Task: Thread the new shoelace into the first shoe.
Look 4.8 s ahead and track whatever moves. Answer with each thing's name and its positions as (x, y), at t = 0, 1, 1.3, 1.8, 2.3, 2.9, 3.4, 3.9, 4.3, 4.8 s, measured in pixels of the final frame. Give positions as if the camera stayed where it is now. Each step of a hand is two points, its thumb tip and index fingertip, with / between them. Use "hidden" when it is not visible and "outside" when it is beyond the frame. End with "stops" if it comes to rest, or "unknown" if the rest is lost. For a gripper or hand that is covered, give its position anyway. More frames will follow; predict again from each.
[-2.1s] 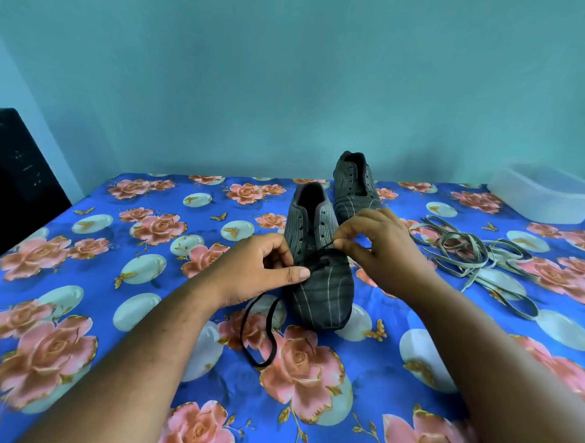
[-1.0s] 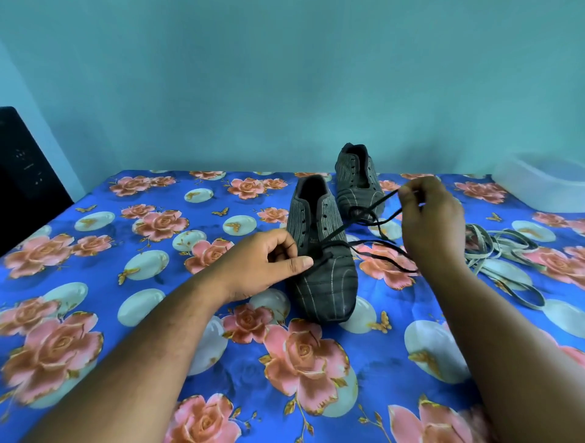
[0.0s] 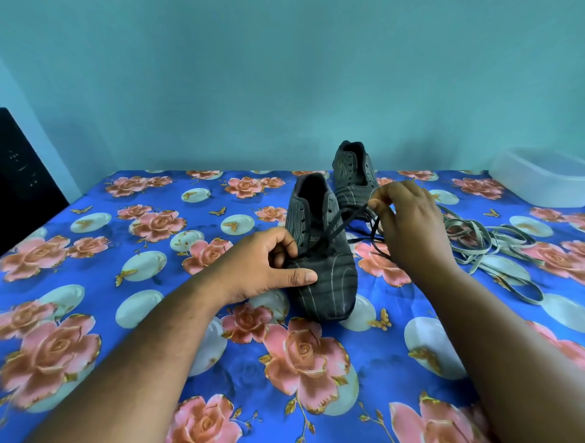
black shoelace: (355, 217) (323, 245) (326, 228) (326, 234) (321, 238) (323, 233) (333, 240) (334, 233) (352, 185) outside
left hand: (315, 278)/(294, 256) (315, 252)/(314, 255) (308, 251)/(308, 256) (301, 259)/(295, 256) (297, 259)/(299, 254) (308, 241)/(310, 223) (327, 249)/(316, 250) (311, 190)/(318, 210) (307, 36)/(334, 51) unknown
right hand: (375, 201)/(376, 206) (328, 241)/(326, 239) (339, 231)/(339, 233) (334, 237)/(335, 240) (331, 229)/(332, 229) (329, 207)/(327, 207) (342, 226)/(367, 258) (369, 189)/(360, 200) (390, 3)/(376, 38) unknown

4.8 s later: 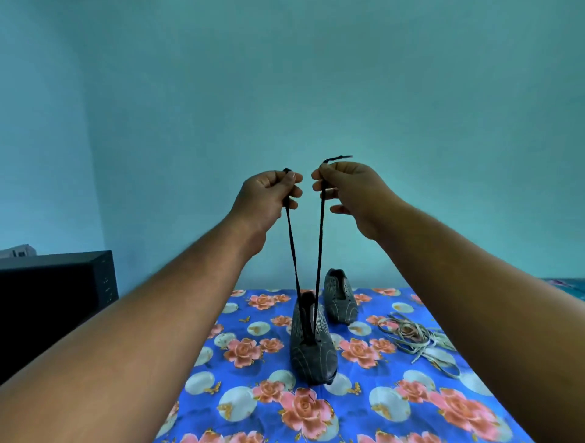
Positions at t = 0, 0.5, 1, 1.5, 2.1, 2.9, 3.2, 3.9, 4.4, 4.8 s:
black shoelace: (320, 256) (318, 238) (330, 270) (318, 350) (311, 345) (302, 344) stops
left hand: (293, 173)/(303, 180) (295, 123)/(301, 127) (289, 177)/(298, 184) (285, 330)/(277, 343) (308, 328)/(297, 322) (296, 340)/(299, 333) (295, 335)/(294, 337) (256, 315)/(260, 318) (293, 336)/(293, 336) (276, 326)/(276, 328)
right hand: (321, 166)/(313, 178) (318, 127)/(313, 136) (334, 161)/(327, 172) (321, 301)/(329, 314) (312, 332)/(310, 334) (302, 338)/(302, 341) (305, 336)/(302, 336) (318, 326)/(315, 323) (314, 333)/(314, 328) (314, 334)/(314, 329)

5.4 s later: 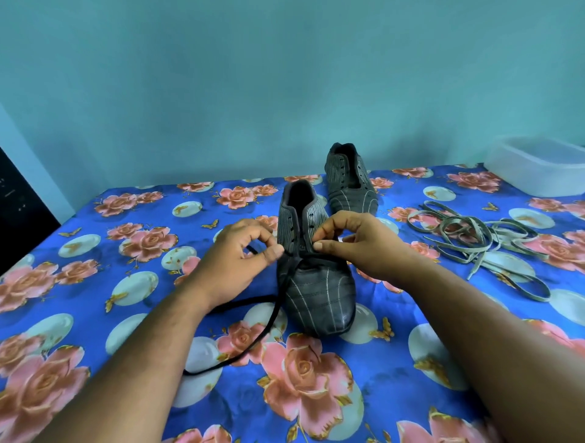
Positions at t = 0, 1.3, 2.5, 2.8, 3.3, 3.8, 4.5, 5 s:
left hand: (281, 250)/(275, 253) (276, 247)/(271, 254) (284, 237)/(279, 266) (287, 243)/(279, 266) (285, 257)/(280, 257) (282, 252)/(281, 256) (261, 251)/(259, 255) (286, 254)/(287, 248)
right hand: (316, 247)/(318, 244) (307, 249)/(300, 249) (297, 258)/(295, 258) (293, 255)/(291, 255) (296, 256)/(291, 252) (297, 255)/(304, 260) (312, 244)/(312, 244) (294, 270)/(290, 262)

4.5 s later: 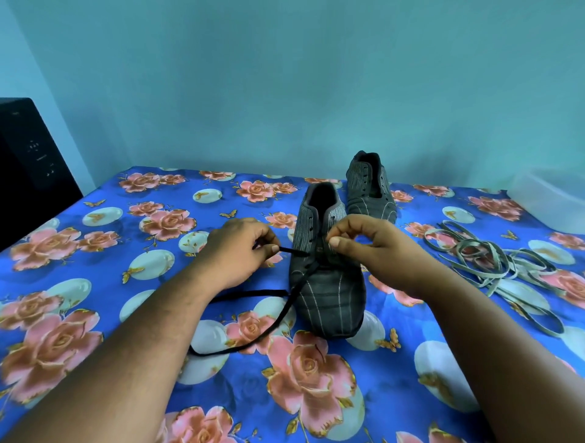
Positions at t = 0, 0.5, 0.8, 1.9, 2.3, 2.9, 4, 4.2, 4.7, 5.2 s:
black shoelace: (309, 265) (302, 270) (305, 260) (361, 230) (355, 261) (352, 245) (339, 238) (341, 243) (336, 230) (331, 220)
left hand: (277, 246)/(275, 249) (303, 252)/(305, 246) (319, 263)/(322, 259) (321, 261)/(321, 261) (319, 259)/(323, 256) (326, 256)/(322, 260) (332, 237)/(331, 223) (327, 228)/(321, 240) (329, 227)/(321, 244) (303, 222)/(290, 226)
right hand: (330, 245)/(330, 245) (310, 268)/(307, 260) (321, 250)/(319, 255) (410, 186)/(418, 181) (344, 233)/(337, 232) (376, 228)/(382, 243) (344, 229)/(352, 244) (347, 224)/(354, 241) (341, 222)/(347, 237) (370, 206)/(373, 225)

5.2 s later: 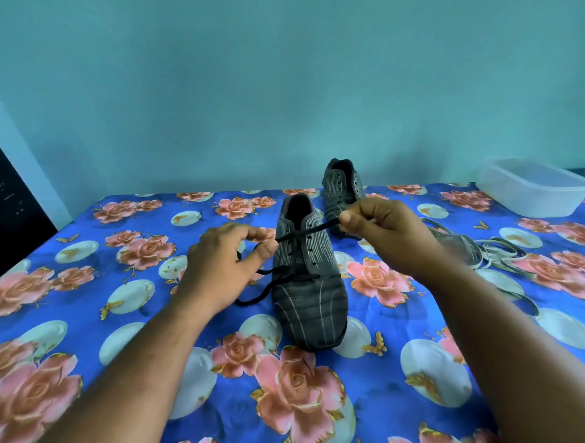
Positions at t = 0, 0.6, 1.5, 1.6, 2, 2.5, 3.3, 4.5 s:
black shoelace: (306, 232) (308, 242) (304, 260) (304, 262) (307, 263) (324, 263) (320, 263) (325, 254)
left hand: (278, 238)/(268, 242) (298, 244)/(296, 245) (300, 251)/(296, 245) (300, 250)/(298, 240) (309, 262)/(303, 262) (313, 266)/(309, 268) (312, 261)/(313, 257) (299, 290)/(282, 236)
right hand: (341, 215)/(346, 233) (319, 238)/(329, 249) (302, 260)/(317, 251) (299, 262)/(318, 249) (313, 253)/(328, 250) (331, 267)/(324, 256) (325, 263)/(323, 256) (340, 243)/(344, 246)

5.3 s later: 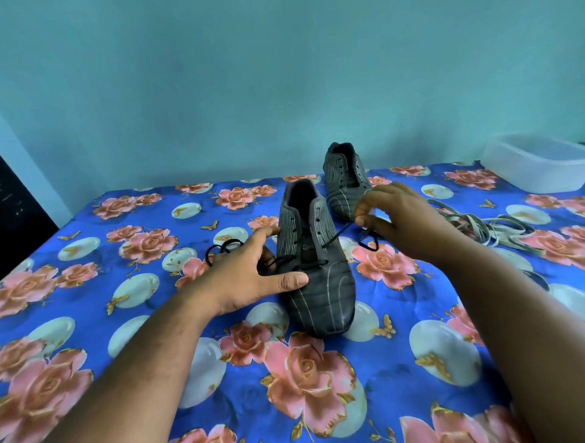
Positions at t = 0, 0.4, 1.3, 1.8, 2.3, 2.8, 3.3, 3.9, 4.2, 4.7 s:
black shoelace: (335, 237) (336, 242) (337, 245) (351, 242) (348, 244) (359, 252) (352, 251) (304, 244) stops
left hand: (304, 275)/(284, 226) (303, 274)/(282, 228) (276, 259)/(276, 257) (299, 240)/(283, 221) (306, 248)/(279, 213) (307, 248)/(281, 214) (309, 247)/(282, 214) (300, 240)/(283, 218) (296, 238)/(295, 229) (293, 242)/(293, 236)
right hand: (358, 219)/(360, 220) (364, 219)/(361, 205) (353, 241)/(348, 230) (394, 218)/(391, 220) (372, 228)/(371, 228) (382, 232)/(371, 230) (364, 229)/(364, 233) (308, 242)/(308, 245) (307, 240)/(306, 243) (310, 245)/(304, 242)

